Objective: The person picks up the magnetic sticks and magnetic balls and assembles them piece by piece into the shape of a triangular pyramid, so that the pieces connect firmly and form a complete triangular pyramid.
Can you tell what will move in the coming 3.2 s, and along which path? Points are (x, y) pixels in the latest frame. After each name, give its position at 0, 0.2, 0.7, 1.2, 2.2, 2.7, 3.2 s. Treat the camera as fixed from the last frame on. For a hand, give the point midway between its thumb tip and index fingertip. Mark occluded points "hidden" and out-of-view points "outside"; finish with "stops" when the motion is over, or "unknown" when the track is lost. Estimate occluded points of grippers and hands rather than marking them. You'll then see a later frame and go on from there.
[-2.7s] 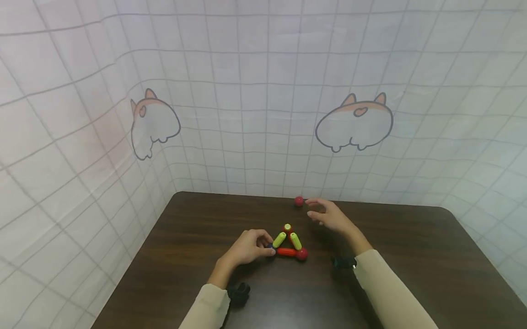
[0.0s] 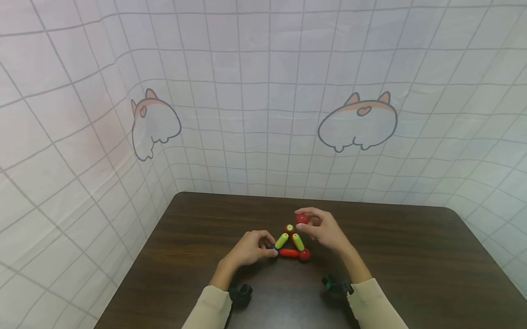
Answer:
red magnetic ball: (302, 219) (298, 221) (293, 226) (291, 229) (290, 229) (290, 229) (290, 224)
right hand: (294, 218) (291, 220) (286, 225) (285, 228) (297, 233) (302, 245) (302, 240)

